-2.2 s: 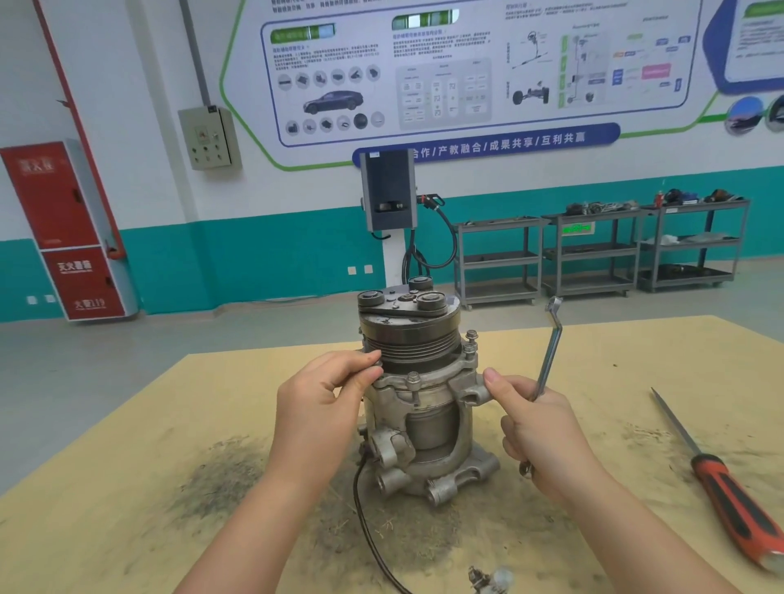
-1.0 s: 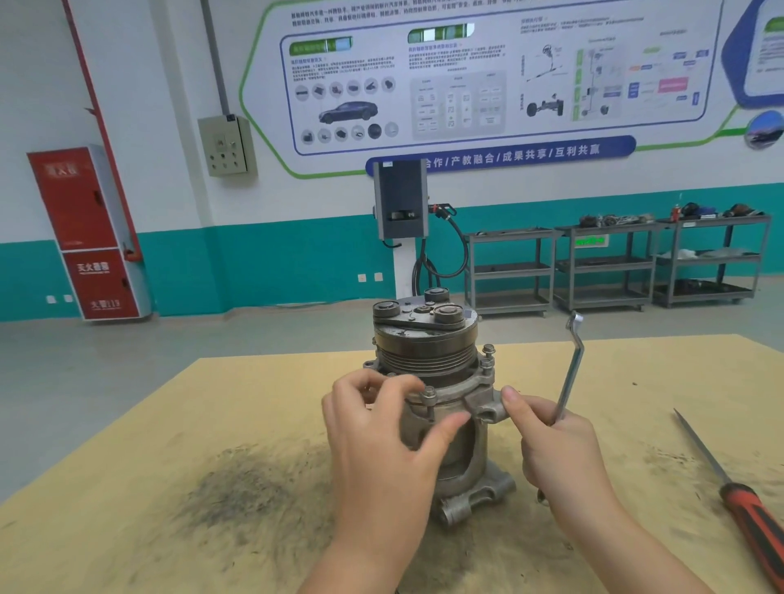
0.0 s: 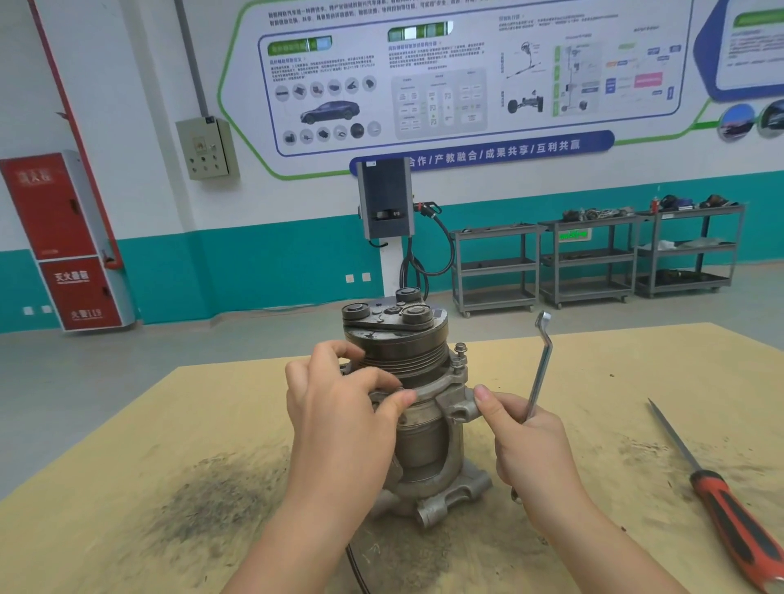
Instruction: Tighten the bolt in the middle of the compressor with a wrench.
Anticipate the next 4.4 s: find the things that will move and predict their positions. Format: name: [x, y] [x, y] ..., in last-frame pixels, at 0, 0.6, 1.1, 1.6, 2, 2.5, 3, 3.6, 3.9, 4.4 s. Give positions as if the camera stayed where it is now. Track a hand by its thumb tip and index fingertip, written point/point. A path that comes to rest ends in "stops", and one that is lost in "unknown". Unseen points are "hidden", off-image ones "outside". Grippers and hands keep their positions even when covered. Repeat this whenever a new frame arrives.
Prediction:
silver offset ring wrench: [534, 394] [534, 395] [533, 396] [535, 396] [536, 396] [537, 391] [507, 377] [490, 372] stops
steel flange bolt: [369, 377] [337, 359] stops
left hand: [413, 387]/[405, 388] [324, 343]/[335, 338] [335, 351]/[348, 345] [334, 358]/[345, 346] [332, 359]/[348, 347] [366, 368]/[332, 336] [371, 387]/[354, 372] [381, 398]/[355, 367] [379, 390]/[351, 366] [373, 399]/[351, 369]
right hand: [476, 387]/[464, 402] [476, 387]/[463, 399] [476, 386]/[464, 410] [475, 387]/[465, 393] [476, 387]/[464, 399] [477, 387]/[469, 386] [420, 415]/[465, 339] [409, 412]/[445, 345] stops

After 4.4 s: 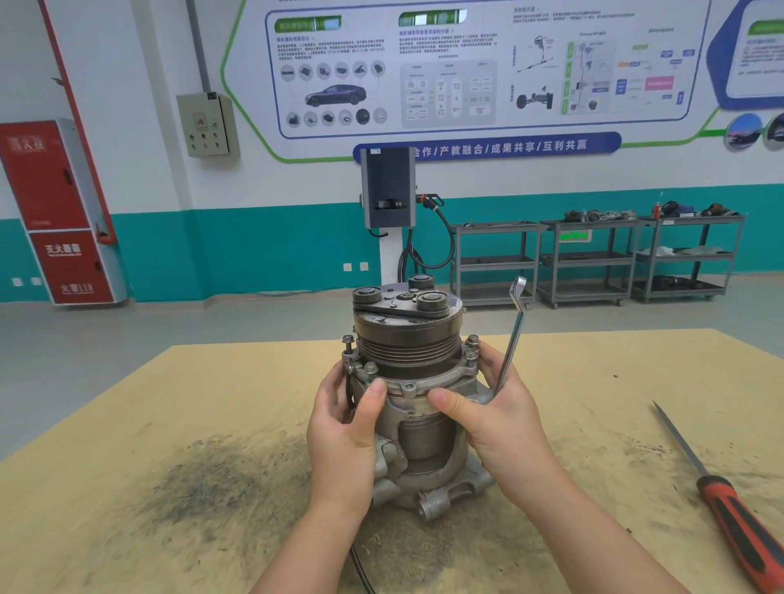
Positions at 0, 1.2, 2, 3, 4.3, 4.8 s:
silver offset ring wrench: [505, 366] [474, 318] [553, 308] [553, 310] [557, 316] [478, 363]
left hand: [382, 387]/[358, 355] [416, 381]/[438, 396] [446, 400]/[414, 407] [453, 440]/[402, 409] [471, 430]/[375, 343] [450, 418]/[326, 335]
right hand: [425, 400]/[460, 337] [468, 295]/[448, 318] [516, 308]/[517, 285] [540, 293]/[521, 290] [554, 275]/[542, 278] [407, 406]/[463, 311]

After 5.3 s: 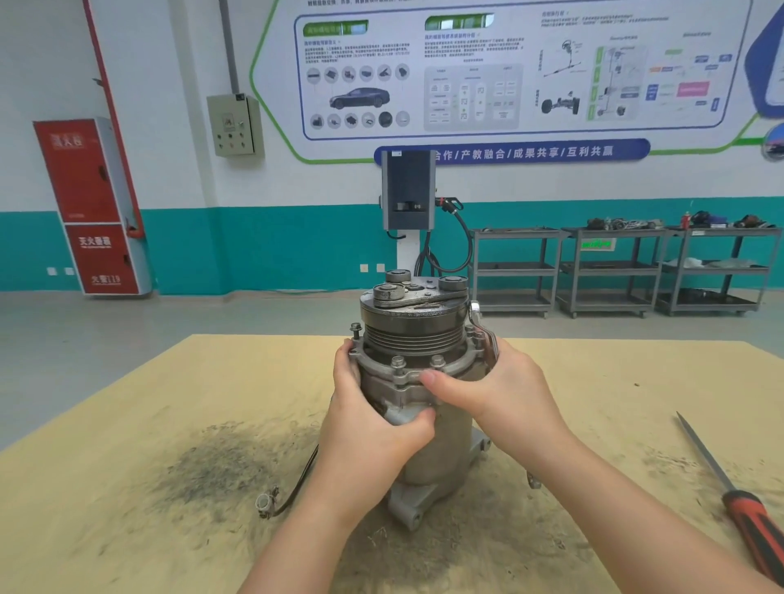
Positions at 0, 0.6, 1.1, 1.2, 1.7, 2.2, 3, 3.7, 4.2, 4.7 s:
silver offset ring wrench: [495, 358] [498, 360] [493, 361] [491, 356] [491, 356] [527, 366] [579, 315] [534, 313] [564, 347] [362, 397]
metal compressor with pulley: [416, 396] [418, 395] [415, 395] [414, 394] [417, 394] [411, 388] [416, 378] [420, 383] [419, 389] [418, 392]
left hand: [438, 413]/[380, 333] [437, 415]/[373, 332] [440, 402]/[344, 324] [444, 417]/[344, 326] [432, 421]/[397, 355] [403, 409]/[362, 330] [439, 375]/[394, 329] [442, 403]/[361, 331] [449, 454]/[365, 345] [425, 430]/[387, 382]
right hand: [424, 380]/[435, 344] [423, 382]/[442, 340] [417, 385]/[445, 325] [410, 390]/[436, 335] [420, 382]/[439, 339] [467, 323]/[487, 310] [590, 252]/[561, 294] [557, 271]/[539, 284] [534, 316]/[543, 312] [361, 362]/[376, 370]

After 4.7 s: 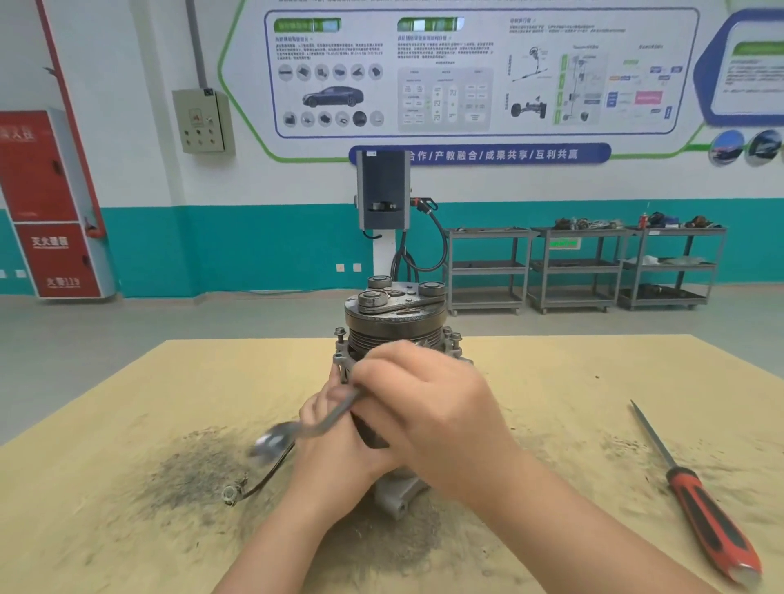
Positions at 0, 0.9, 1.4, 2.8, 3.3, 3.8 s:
silver offset ring wrench: [349, 399] [532, 362] [493, 347] [527, 331] [520, 375] [351, 410]
left hand: [406, 427]/[369, 383] [415, 447]/[347, 359] [410, 442]/[355, 370] [413, 442]/[355, 363] [420, 444]/[354, 359] [391, 421]/[361, 384]
right hand: [348, 368]/[361, 374] [519, 328]/[502, 330] [445, 329]/[432, 318] [518, 288]/[504, 301] [499, 307]/[481, 336] [365, 401]/[359, 388]

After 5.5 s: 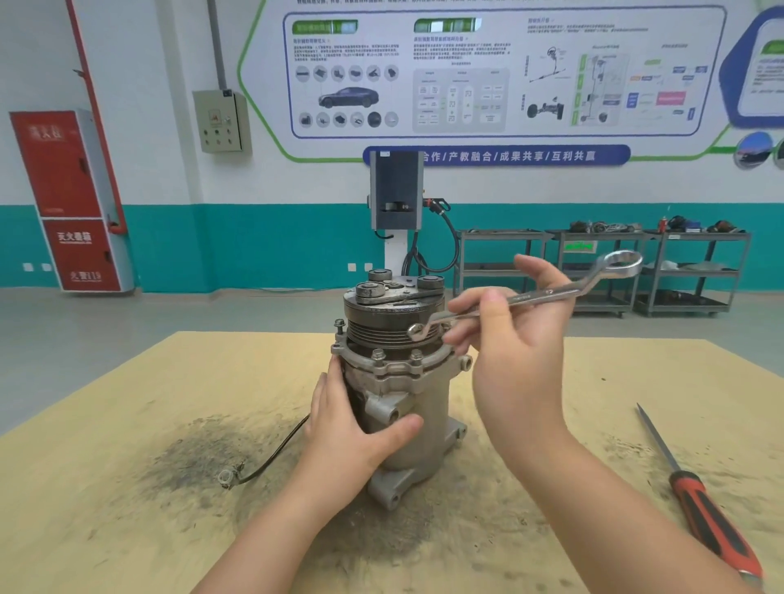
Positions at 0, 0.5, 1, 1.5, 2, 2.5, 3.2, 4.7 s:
silver offset ring wrench: [521, 300] [505, 330] [332, 366] [500, 315] [438, 425] [521, 319] [383, 445] [465, 392]
left hand: [425, 418]/[349, 342] [411, 405]/[348, 339] [389, 415]/[351, 358] [400, 407]/[348, 336] [414, 413]/[347, 340] [416, 431]/[323, 339] [338, 318]/[342, 314] [361, 348]/[362, 305]
right hand: [494, 289]/[510, 262] [499, 311]/[499, 312] [333, 349]/[335, 345] [492, 312]/[491, 295] [396, 385]/[392, 382] [504, 309]/[507, 293] [349, 405]/[363, 402] [423, 366]/[427, 359]

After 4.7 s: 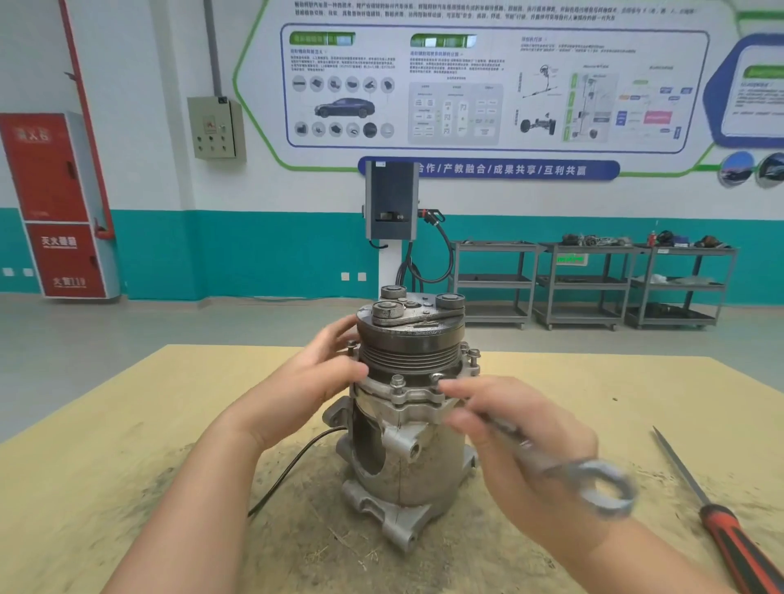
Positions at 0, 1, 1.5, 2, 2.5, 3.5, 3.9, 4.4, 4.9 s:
silver offset ring wrench: [508, 432] [551, 368] [564, 338] [554, 363] [501, 470] [561, 398] [517, 346] [537, 333] [541, 346]
left hand: [375, 371]/[373, 323] [408, 429]/[377, 341] [409, 426]/[378, 339] [407, 426]/[382, 338] [406, 427]/[381, 337] [410, 423]/[379, 340] [409, 424]/[380, 342] [409, 426]/[381, 339] [403, 426]/[378, 337]
right hand: [459, 401]/[462, 392] [538, 337]/[531, 339] [549, 325]/[541, 325] [548, 344]/[526, 350] [456, 410]/[430, 418] [536, 338]/[523, 351] [451, 300]/[436, 335] [531, 320]/[539, 310] [534, 341]/[536, 335]

